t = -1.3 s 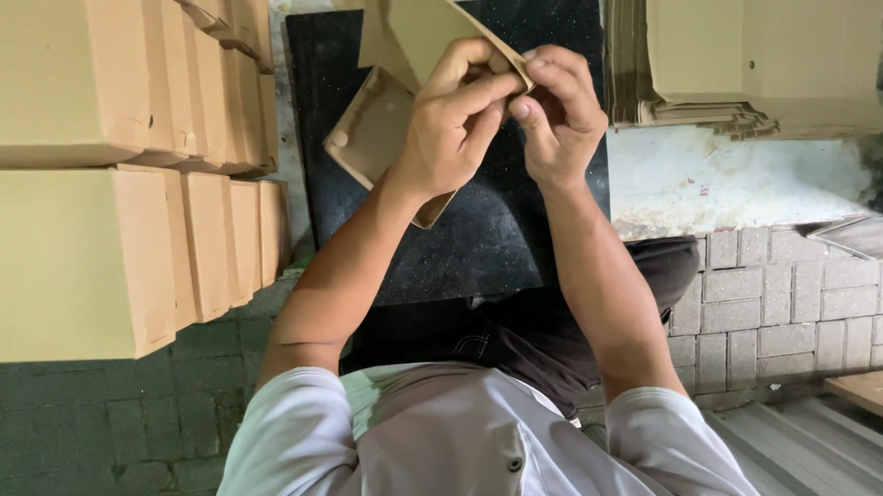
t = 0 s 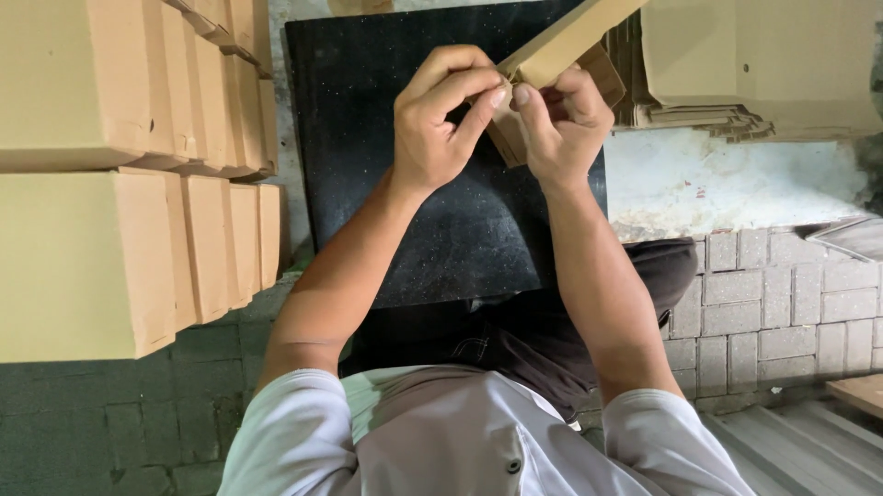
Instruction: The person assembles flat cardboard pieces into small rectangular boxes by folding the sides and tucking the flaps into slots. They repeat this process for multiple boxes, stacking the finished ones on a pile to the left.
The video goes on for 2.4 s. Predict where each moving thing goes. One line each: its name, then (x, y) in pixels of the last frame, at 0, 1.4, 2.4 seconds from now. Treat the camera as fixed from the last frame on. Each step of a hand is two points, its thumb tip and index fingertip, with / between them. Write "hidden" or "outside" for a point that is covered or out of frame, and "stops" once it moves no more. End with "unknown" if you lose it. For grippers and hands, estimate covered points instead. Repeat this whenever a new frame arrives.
brown cardboard box: (559, 69) (542, 68) (495, 43)
left hand: (500, 88)/(505, 78) (494, 87)/(480, 45) (450, 58)/(461, 33)
right hand: (523, 87)/(536, 86) (509, 114)/(496, 82) (512, 82)/(536, 25)

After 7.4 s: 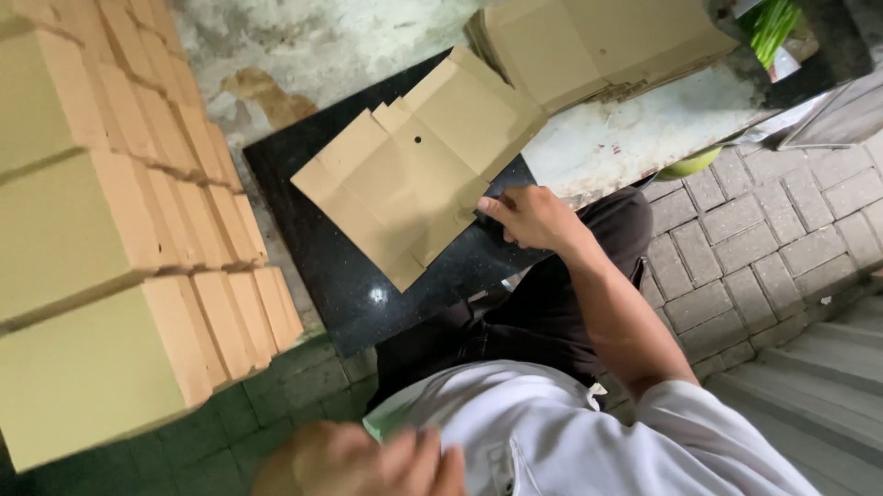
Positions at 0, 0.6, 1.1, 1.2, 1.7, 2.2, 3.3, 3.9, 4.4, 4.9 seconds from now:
brown cardboard box: (418, 158) (399, 151) (398, 117) (398, 111) (408, 113) (408, 115) (452, 109) (466, 103) (470, 106) (473, 106)
left hand: (408, 463)/(450, 454) (424, 248)/(426, 255) (440, 182)/(439, 186) (445, 169)/(443, 175) (462, 168)/(457, 149) (457, 162)/(461, 147) (398, 160)/(400, 165) (444, 166)/(432, 157) (443, 170)/(434, 157) (452, 170)/(448, 165)
right hand: (481, 203)/(501, 223) (474, 184)/(473, 169) (466, 166)/(471, 116) (459, 163)/(466, 114) (465, 162)/(473, 118) (464, 163)/(471, 132) (440, 203)/(444, 174) (459, 171)/(461, 163) (461, 168)/(454, 160) (457, 171)/(449, 159)

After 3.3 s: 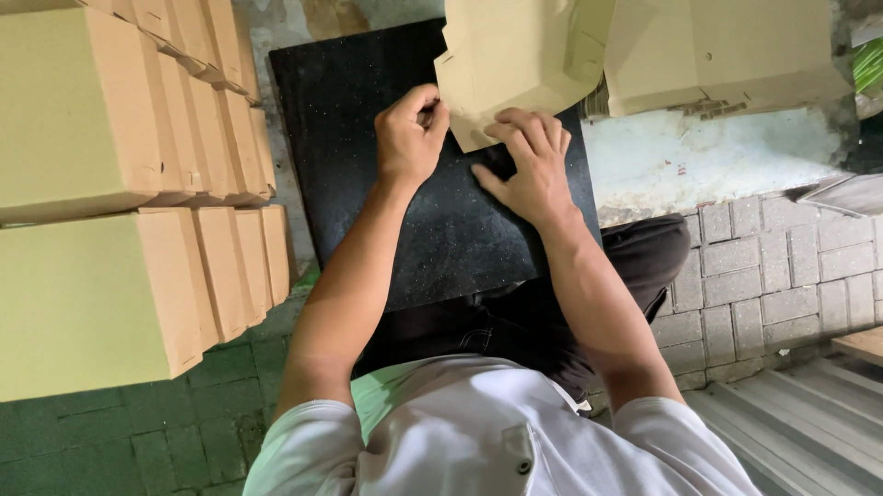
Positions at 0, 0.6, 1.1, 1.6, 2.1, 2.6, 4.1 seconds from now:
brown cardboard box: (521, 58) (539, 55) (542, 60) (546, 60) (507, 60) (503, 62) (460, 76)
left hand: (441, 101)/(443, 107) (491, 123)/(482, 108) (489, 126)/(484, 108) (499, 129)/(497, 122) (440, 111)/(431, 122) (400, 102)/(390, 105) (511, 112)/(521, 107)
right hand: (474, 163)/(489, 132) (506, 133)/(510, 124) (509, 130)/(504, 119) (504, 132)/(499, 116) (523, 139)/(515, 114) (532, 113)/(581, 51) (544, 100)/(524, 113)

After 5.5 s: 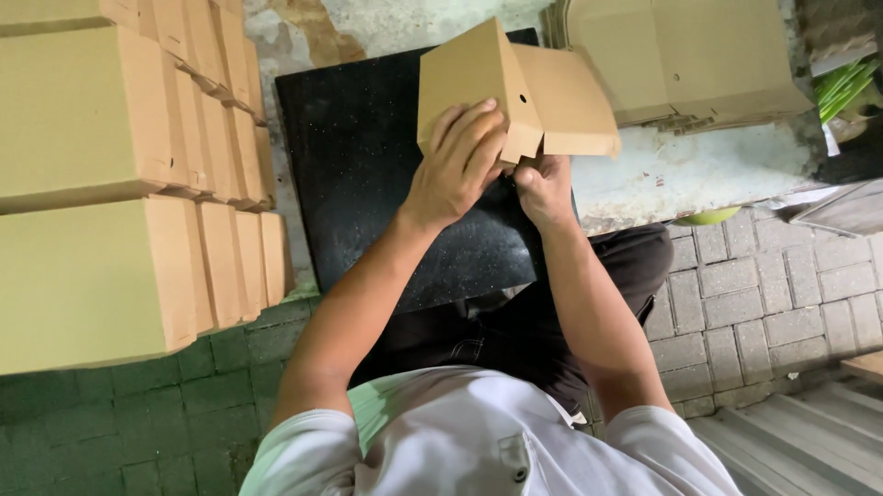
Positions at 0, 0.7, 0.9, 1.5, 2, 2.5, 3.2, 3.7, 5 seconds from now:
brown cardboard box: (510, 96) (545, 124) (549, 129) (528, 108) (466, 117) (448, 51) (401, 74) (393, 75) (382, 86)
left hand: (516, 163)/(509, 124) (509, 154)/(499, 150) (508, 155)/(505, 158) (467, 133)/(466, 111) (404, 123)/(409, 74) (410, 41)/outside (444, 97)/(443, 97) (456, 111)/(452, 114) (443, 127)/(468, 105)
right hand: (511, 168)/(511, 133) (543, 152)/(510, 132) (531, 153)/(506, 132) (488, 186)/(491, 162) (546, 89)/(514, 86) (494, 54)/(524, 17) (478, 105)/(478, 101) (465, 115)/(469, 111) (460, 121)/(486, 94)

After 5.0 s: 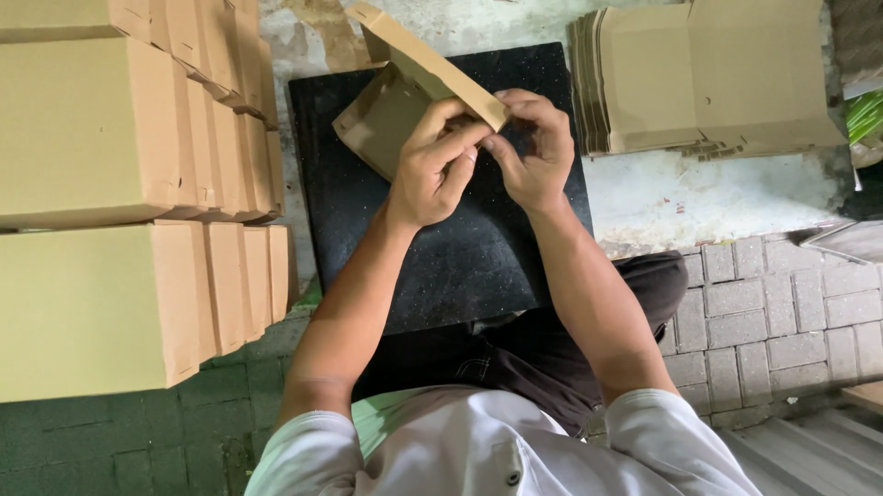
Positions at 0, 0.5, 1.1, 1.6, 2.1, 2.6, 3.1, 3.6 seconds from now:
brown cardboard box: (411, 96) (475, 128) (514, 78) (516, 80) (511, 82) (515, 84) (496, 77) (449, 87)
left hand: (471, 142)/(497, 121) (403, 97)/(403, 95) (457, 122)/(469, 119) (460, 121)/(460, 120) (458, 127)/(458, 129) (464, 130)/(468, 131) (473, 134)/(467, 127) (386, 100)/(382, 75)
right hand: (486, 136)/(515, 110) (548, 91)/(584, 66) (490, 125)/(496, 122) (486, 126)/(484, 126) (478, 129)/(480, 122) (479, 130)/(478, 124) (469, 143)/(465, 133) (533, 85)/(536, 68)

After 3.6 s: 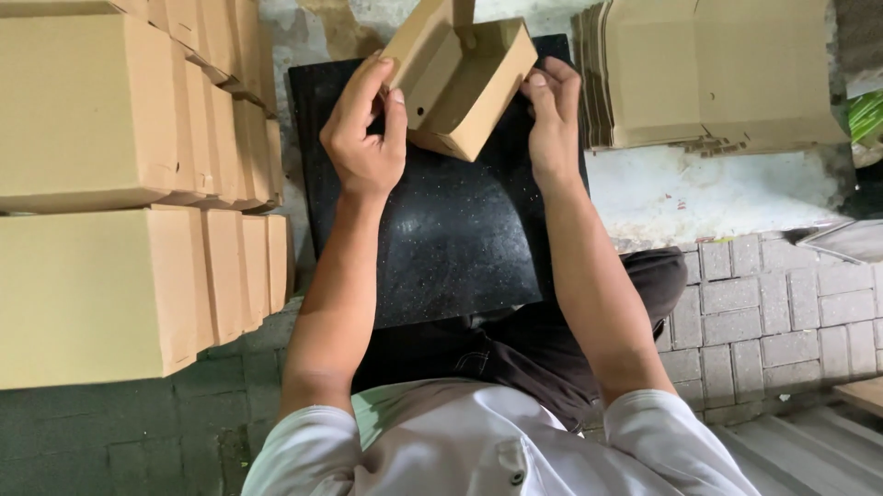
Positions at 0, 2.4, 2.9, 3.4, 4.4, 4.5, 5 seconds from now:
brown cardboard box: (720, 72) (720, 72) (720, 72) (726, 44) (599, 78) (555, 86) (532, 66)
right hand: (540, 80)/(543, 63) (490, 154)/(486, 143) (529, 102)/(529, 83) (679, 99)/(653, 91) (517, 75)/(521, 57) (552, 59)/(568, 31) (577, 109)/(569, 105)

